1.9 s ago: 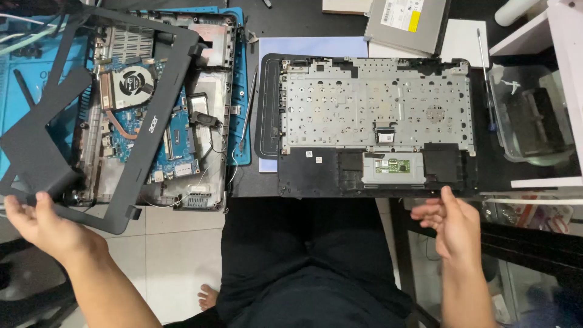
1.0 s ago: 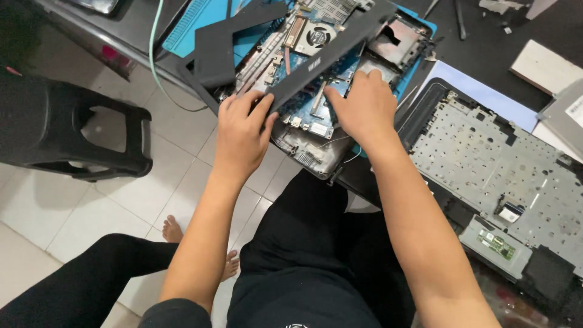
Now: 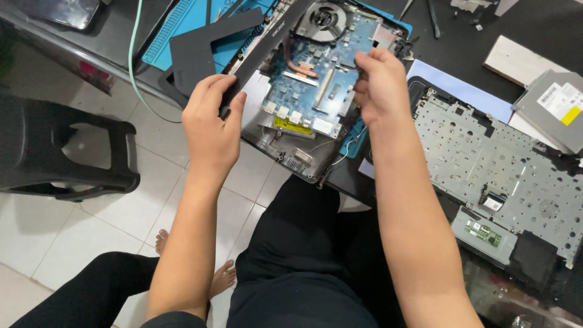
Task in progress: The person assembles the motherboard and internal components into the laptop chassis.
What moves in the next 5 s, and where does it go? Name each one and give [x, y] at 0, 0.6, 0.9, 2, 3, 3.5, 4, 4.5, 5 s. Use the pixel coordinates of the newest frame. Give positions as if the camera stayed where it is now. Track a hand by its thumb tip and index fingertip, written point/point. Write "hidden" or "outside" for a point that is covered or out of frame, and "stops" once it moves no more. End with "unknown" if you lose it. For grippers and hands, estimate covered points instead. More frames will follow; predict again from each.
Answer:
blue motherboard with fan: [314, 71] [556, 173] outside outside outside outside outside [563, 324] [558, 327]
black Acer screen bezel: [273, 35] [303, 74] [308, 84] [311, 92] stops
black wired speaker pair: [336, 107] [336, 107] [336, 107] [363, 123] outside [579, 312] [531, 286] [494, 267] [486, 291]
left hand: [241, 93]/[232, 80] [269, 127]/[260, 112] [279, 139]/[261, 120] [378, 130]/[385, 125] [543, 295]/outside [549, 291]/outside [509, 288]/[538, 309] [482, 278]/[517, 283] [472, 285]/[491, 282]
right hand: [358, 54]/[356, 54] outside outside outside outside outside [566, 273]/[557, 273] [534, 248]/[533, 238] outside/[576, 281]

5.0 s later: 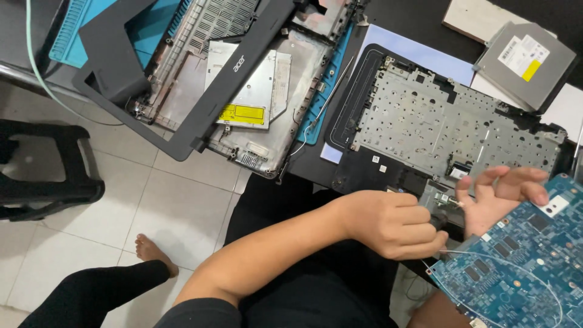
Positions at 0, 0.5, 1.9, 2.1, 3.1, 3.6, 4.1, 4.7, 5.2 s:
blue motherboard with fan: [519, 264] [529, 269] [426, 185] [419, 183] [437, 106] [430, 107] stops
black wired speaker pair: [442, 246] hidden [265, 72] stops
left hand: [429, 242]/[446, 236] [281, 72]/[280, 70] [374, 164]/[387, 159] [371, 158]/[382, 156] [357, 154]/[352, 121] [356, 154]/[351, 123] [353, 155]/[351, 123] [363, 161]/[356, 118] [367, 159]/[356, 113]
right hand: [544, 210]/[533, 217] [515, 198]/[514, 201] [495, 223]/[492, 202] [478, 222]/[477, 210] [496, 134]/[496, 125] [484, 133]/[485, 128] [472, 135]/[485, 119] [477, 133]/[491, 117] [473, 131]/[486, 114]

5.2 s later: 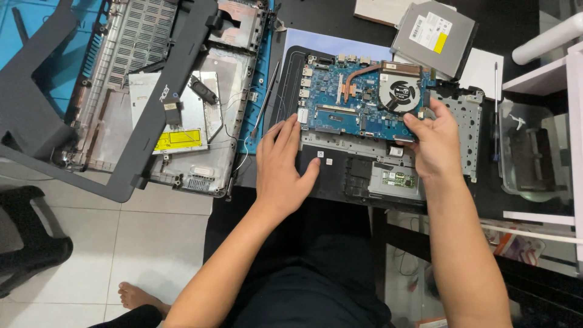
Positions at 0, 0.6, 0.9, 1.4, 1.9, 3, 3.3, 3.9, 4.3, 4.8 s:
left hand: [315, 163]/[295, 121] [317, 159]/[298, 125] [324, 157]/[308, 123] [343, 164]/[334, 125] [342, 163]/[337, 121] [319, 156]/[322, 135] [341, 164]/[343, 138] [384, 188]/[381, 152] [384, 188]/[382, 148] [385, 190]/[383, 155]
right hand: [407, 116]/[415, 98] [397, 127]/[427, 106] [429, 95]/[441, 73] [417, 95]/[425, 76] [417, 92]/[420, 79] [391, 114]/[386, 93] [386, 165]/[403, 159] [393, 161]/[403, 162] stops

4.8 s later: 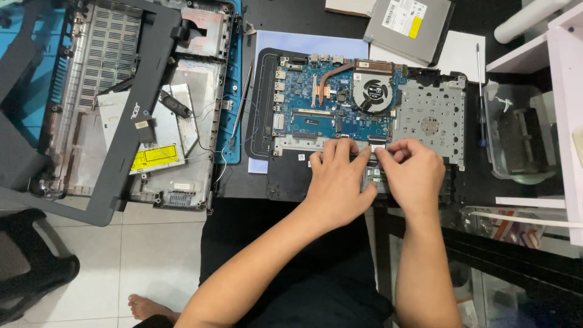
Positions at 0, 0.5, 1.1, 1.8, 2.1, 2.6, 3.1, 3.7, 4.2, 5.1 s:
black Acer screen bezel: [136, 110] [136, 110] [136, 110] [136, 110] [136, 110] [136, 110] [136, 110] [136, 110] [103, 97] [88, 89]
laptop bottom case: [138, 106] [138, 106] [138, 106] [138, 106] [138, 106] [138, 106] [138, 106] [138, 106] [136, 99] [105, 103]
left hand: [372, 186]/[367, 149] [373, 188]/[365, 152] [378, 187]/[366, 148] [380, 190]/[367, 144] [337, 177]/[328, 140] [320, 163]/[306, 121] [131, 98]/[119, 77] [10, 213]/outside [70, 205]/[43, 191] [49, 214]/[31, 193]
right hand: [381, 150]/[392, 150] [379, 152]/[392, 150] [384, 148]/[388, 149] [387, 146]/[394, 139] [372, 145]/[380, 133] [358, 154]/[373, 126] [435, 162]/[441, 149] [253, 153]/[252, 127] [197, 173]/[199, 139] [179, 159]/[178, 118]

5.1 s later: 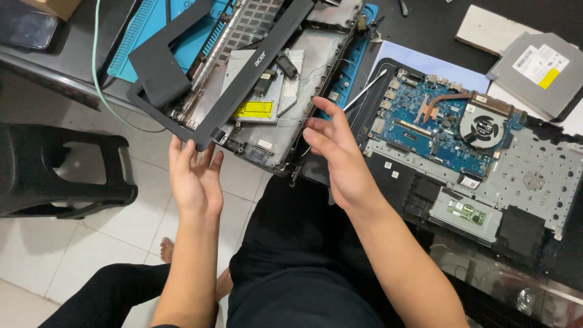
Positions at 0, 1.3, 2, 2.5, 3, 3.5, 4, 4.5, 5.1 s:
black Acer screen bezel: [260, 59] [266, 75] [263, 77] [261, 84] [274, 86] stops
black wired speaker pair: [280, 71] [280, 71] [280, 71] [318, 79] [372, 54] [431, 144] [440, 259] [418, 148] [415, 89]
left hand: [191, 144]/[181, 126] [229, 134]/[256, 120] [224, 160]/[234, 150] [238, 187]/[208, 163] [273, 189]/[214, 165] [388, 234]/[354, 194] [455, 269]/[472, 246] [441, 156]/[471, 151] [506, 133]/[525, 87]
right hand: [310, 133]/[314, 101] [331, 126]/[345, 108] [310, 101]/[326, 79] [323, 83]/[334, 74] [386, 69]/[386, 62] [449, 167]/[443, 150] [429, 279]/[443, 265] [478, 281]/[504, 263] outside

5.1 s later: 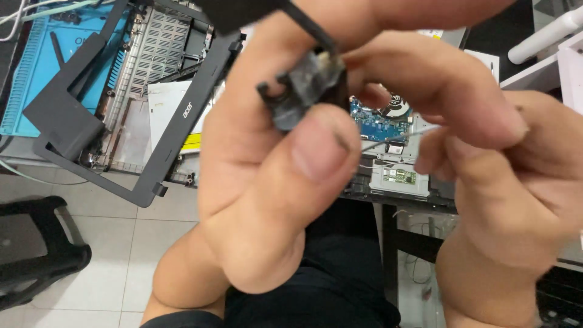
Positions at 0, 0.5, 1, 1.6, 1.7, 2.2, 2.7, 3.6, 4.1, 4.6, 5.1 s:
black wired speaker pair: [305, 87] [431, 152] [454, 189] [457, 188] [461, 185] [472, 200] [476, 185] [487, 174] [497, 169] [484, 178] [510, 159]
left hand: [387, 110]/[393, 68] [415, 155]/[431, 120] [409, 201]/[424, 164] [328, 181]/[331, 165] [321, 178]/[322, 162] [285, 166]/[294, 159] [291, 170]/[298, 162] [298, 162]/[299, 150] [293, 142]/[299, 133] [294, 148]/[299, 139] [273, 142]/[282, 131]
right hand: [475, 144]/[452, 131] [422, 149]/[436, 123] [443, 190]/[443, 182] [492, 189]/[487, 191] [495, 186]/[491, 188] [492, 184]/[495, 182] [484, 168]/[494, 162] [494, 161]/[496, 154] [504, 156]/[503, 150] [492, 161]/[492, 155] [529, 156]/[531, 150]

